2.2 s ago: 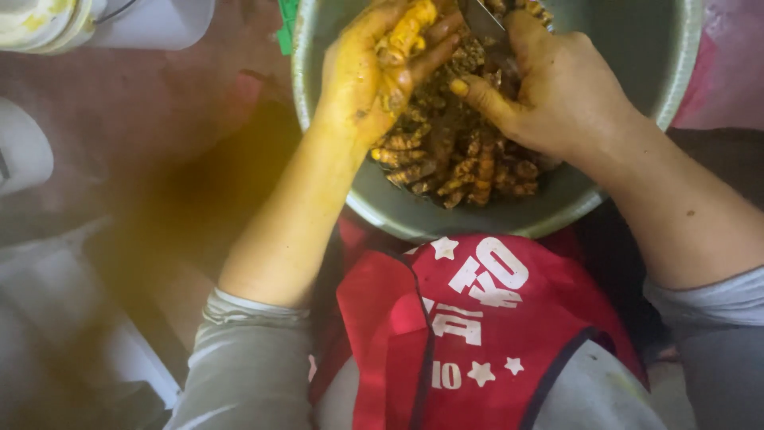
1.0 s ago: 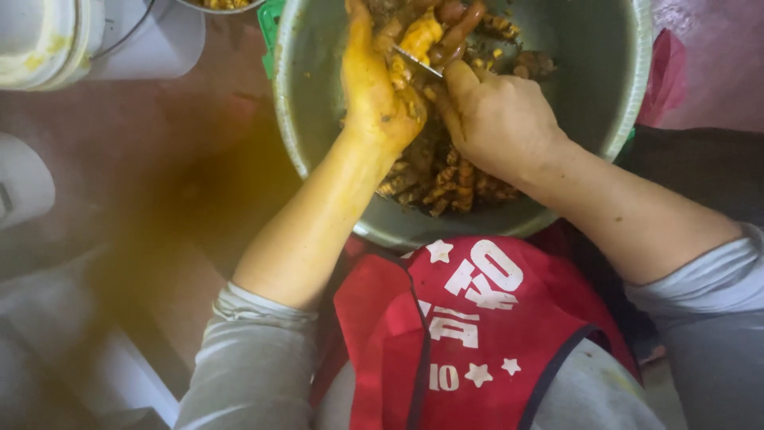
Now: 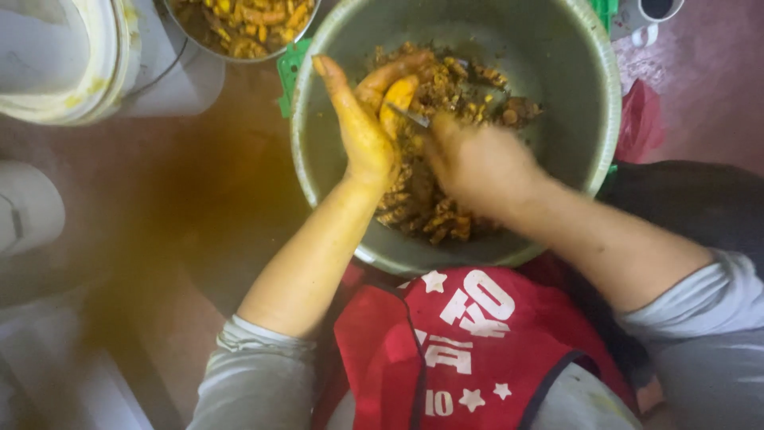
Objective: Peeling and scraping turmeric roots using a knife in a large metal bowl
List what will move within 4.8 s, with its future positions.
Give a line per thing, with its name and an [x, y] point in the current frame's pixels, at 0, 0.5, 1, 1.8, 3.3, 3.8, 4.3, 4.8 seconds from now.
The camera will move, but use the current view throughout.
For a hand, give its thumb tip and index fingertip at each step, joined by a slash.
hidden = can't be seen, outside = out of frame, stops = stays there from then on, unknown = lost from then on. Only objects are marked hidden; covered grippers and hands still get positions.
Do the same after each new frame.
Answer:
small steel knife: [420, 121] [409, 144] [436, 101] [436, 111] hidden [468, 47] [479, 39] [428, 86]
thick turmeric root: [396, 103] [394, 102] [413, 105] [426, 101] [418, 109] [433, 106] [420, 120] [396, 99]
left hand: [315, 70]/[420, 62] [312, 63]/[418, 53] [358, 47]/[440, 56] [406, 83]/[423, 100] [426, 132]/[423, 116] [450, 125]/[425, 113] [435, 146]/[442, 122] [388, 72]/[402, 69]
right hand: [425, 143]/[447, 137] [414, 165]/[437, 158] [439, 122]/[457, 118] [441, 117]/[458, 112] [470, 84]/[487, 81] [472, 72]/[498, 78] [480, 63]/[507, 66] [437, 106]/[461, 100]

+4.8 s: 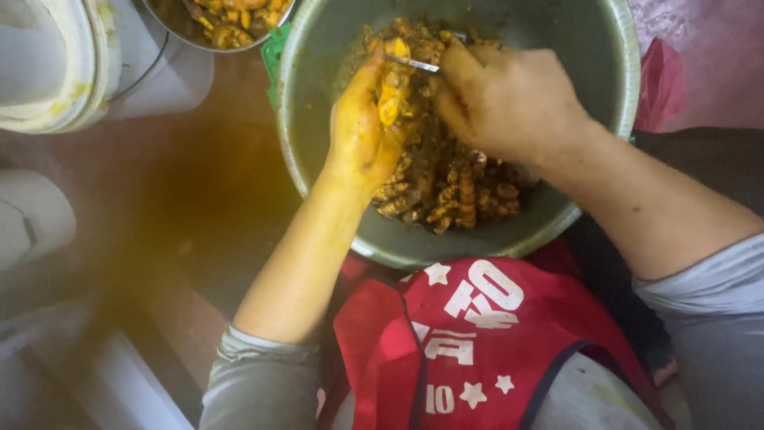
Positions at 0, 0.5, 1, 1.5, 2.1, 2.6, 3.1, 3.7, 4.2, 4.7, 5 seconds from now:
small steel knife: [426, 67] [412, 92] [450, 41] [429, 78] [445, 59] [481, 77] [487, 73] [483, 83] [476, 27] [435, 86] [432, 104]
thick turmeric root: [393, 84] [388, 80] [397, 71] [403, 77] [416, 71] hidden hidden hidden hidden hidden hidden
slender knobby turmeric root: hidden hidden hidden hidden hidden hidden hidden [418, 87] [418, 70] [402, 96] [407, 95]
left hand: [382, 54]/[398, 48] [362, 60]/[368, 48] [375, 38]/[407, 47] [378, 49]/[408, 29] [400, 56]/[428, 50] [199, 8]/outside [416, 84]/[419, 42] [420, 103]/[419, 60] [411, 50]/[416, 36] [318, 37]/[426, 42] [318, 27]/[434, 32]
right hand: [437, 89]/[463, 80] [415, 116]/[430, 135] [447, 70]/[454, 100] [431, 102]/[445, 114] [456, 87]/[466, 117] [493, 98]/[517, 85] [495, 98]/[525, 94] [488, 101]/[524, 91] [473, 63]/[509, 61] [448, 115]/[471, 105] [445, 119]/[470, 110]

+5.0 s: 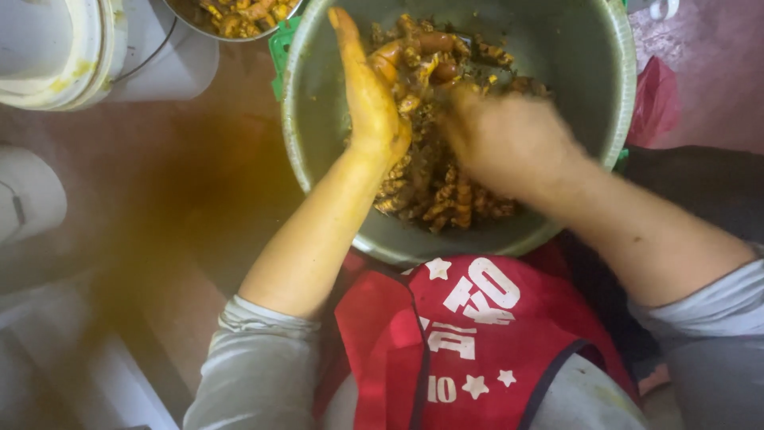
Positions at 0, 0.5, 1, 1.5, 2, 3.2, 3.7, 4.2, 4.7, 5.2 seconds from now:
small steel knife: [437, 103] [432, 103] [467, 70] [432, 66] [421, 105] [420, 143] [425, 140] [437, 117] [424, 146] [435, 130]
slender knobby turmeric root: [414, 91] [415, 100] [413, 82] [414, 77] [411, 83] [418, 129] [422, 131] [421, 141] [415, 130] [411, 140]
left hand: [332, 17]/[445, 31] [334, 40]/[438, 64] [391, 37]/[418, 37] [408, 65]/[410, 67] [410, 74]/[431, 62] [412, 124]/[426, 126] [423, 110]/[431, 114] [426, 110]/[433, 114] [415, 107]/[426, 114] [414, 113]/[428, 117]
right hand: [450, 118]/[474, 110] [453, 134]/[464, 123] [464, 102]/[498, 93] [419, 106]/[445, 55] [409, 143]/[444, 84] [417, 160]/[445, 137] [423, 152]/[446, 154] [432, 150]/[454, 153] [424, 155]/[444, 165] [432, 143]/[451, 145]

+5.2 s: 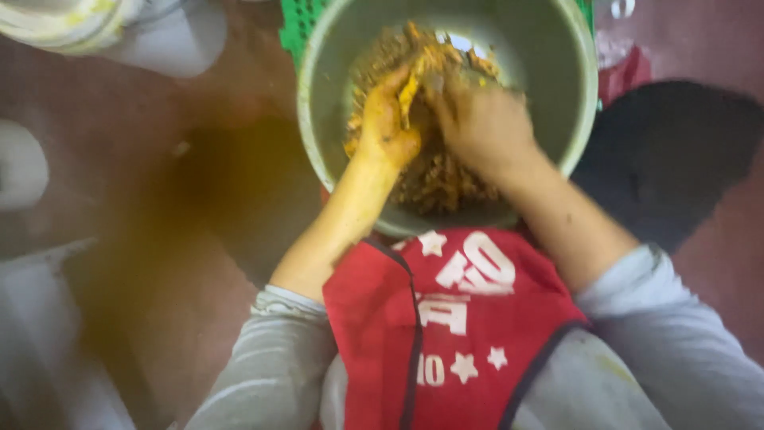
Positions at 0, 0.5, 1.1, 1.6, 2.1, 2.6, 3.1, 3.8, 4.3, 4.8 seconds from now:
small steel knife: [433, 81] [411, 114] [409, 106] [421, 94] [434, 82] [421, 87] [406, 116] [425, 83] [413, 93] [405, 99]
slender knobby turmeric root: [408, 92] [396, 83] [397, 74] [399, 74] [396, 81] [394, 79] [383, 77] [397, 78] [395, 77] [386, 79]
left hand: [411, 61]/[426, 66] [402, 57]/[417, 53] [395, 46]/[427, 38] [397, 45]/[428, 33] [395, 38]/[419, 32] [384, 42]/[415, 37] [327, 40]/[402, 35] [398, 46]/[417, 32] [397, 50]/[409, 43] [376, 43]/[398, 35]
right hand: [430, 97]/[451, 98] [414, 130]/[433, 130] [420, 114]/[438, 118] [425, 98]/[443, 105] [433, 96]/[450, 98] [421, 104]/[438, 96] [410, 129]/[430, 134] [414, 109]/[440, 84] [407, 115]/[432, 97] [407, 137]/[424, 138]

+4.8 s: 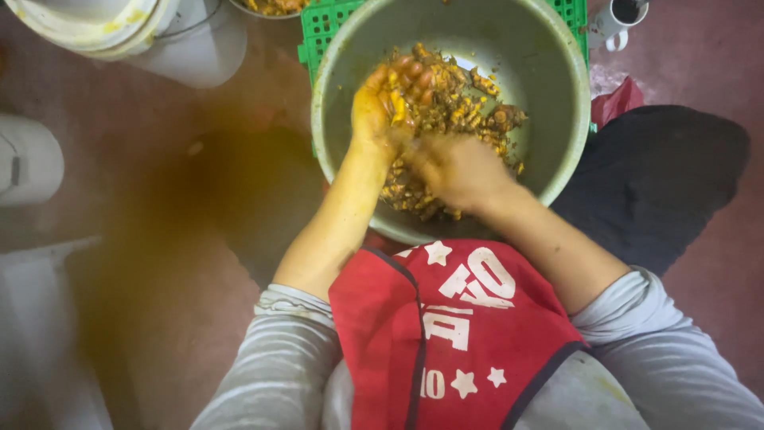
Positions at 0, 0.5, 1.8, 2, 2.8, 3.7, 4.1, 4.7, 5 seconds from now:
small steel knife: [414, 116] [406, 120] [430, 108] [439, 95] hidden [449, 83] [443, 95] [440, 86] [433, 99]
slender knobby turmeric root: [396, 102] [413, 108] [412, 119] [415, 114] [432, 111] [424, 106] stops
left hand: [389, 69]/[409, 63] [415, 82]/[431, 73] [414, 92]/[427, 94] [414, 94]/[426, 86] [422, 86]/[422, 110] [414, 94]/[423, 97] [415, 98]/[426, 96] [421, 101]/[437, 100] [418, 100]/[431, 95]
right hand: [414, 151]/[429, 155] [425, 139]/[433, 81] [440, 125]/[432, 90] [444, 118]/[439, 80] [466, 91]/[477, 103] [455, 95]/[443, 87] [443, 109]/[447, 65] [445, 106]/[439, 77] [437, 111]/[433, 77]

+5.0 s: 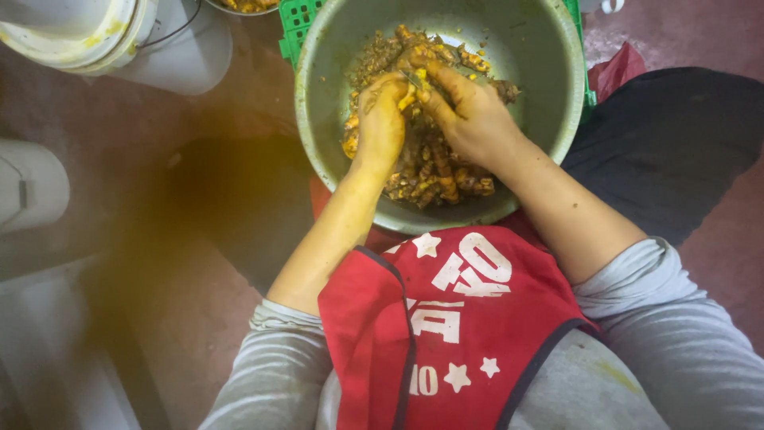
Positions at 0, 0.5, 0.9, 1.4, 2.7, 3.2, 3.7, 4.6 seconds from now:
small steel knife: [417, 81] [420, 92] [434, 74] [434, 72] [440, 66] [438, 81] [433, 82] [438, 73]
slender knobby turmeric root: [411, 92] [420, 89] [424, 90] [421, 82] [429, 77] [421, 89] stops
left hand: [404, 85]/[417, 78] [410, 98]/[423, 63] [421, 104]/[420, 67] [419, 102]/[426, 56] [427, 97]/[402, 32] [416, 79]/[410, 58] [424, 91]/[420, 55] [421, 88]/[417, 52]
right hand: [422, 94]/[415, 59] [425, 100]/[430, 41] [434, 83]/[429, 45] [434, 84]/[428, 47] [437, 77]/[428, 48] [436, 92]/[441, 40] [435, 96]/[435, 43] [434, 83]/[430, 48]

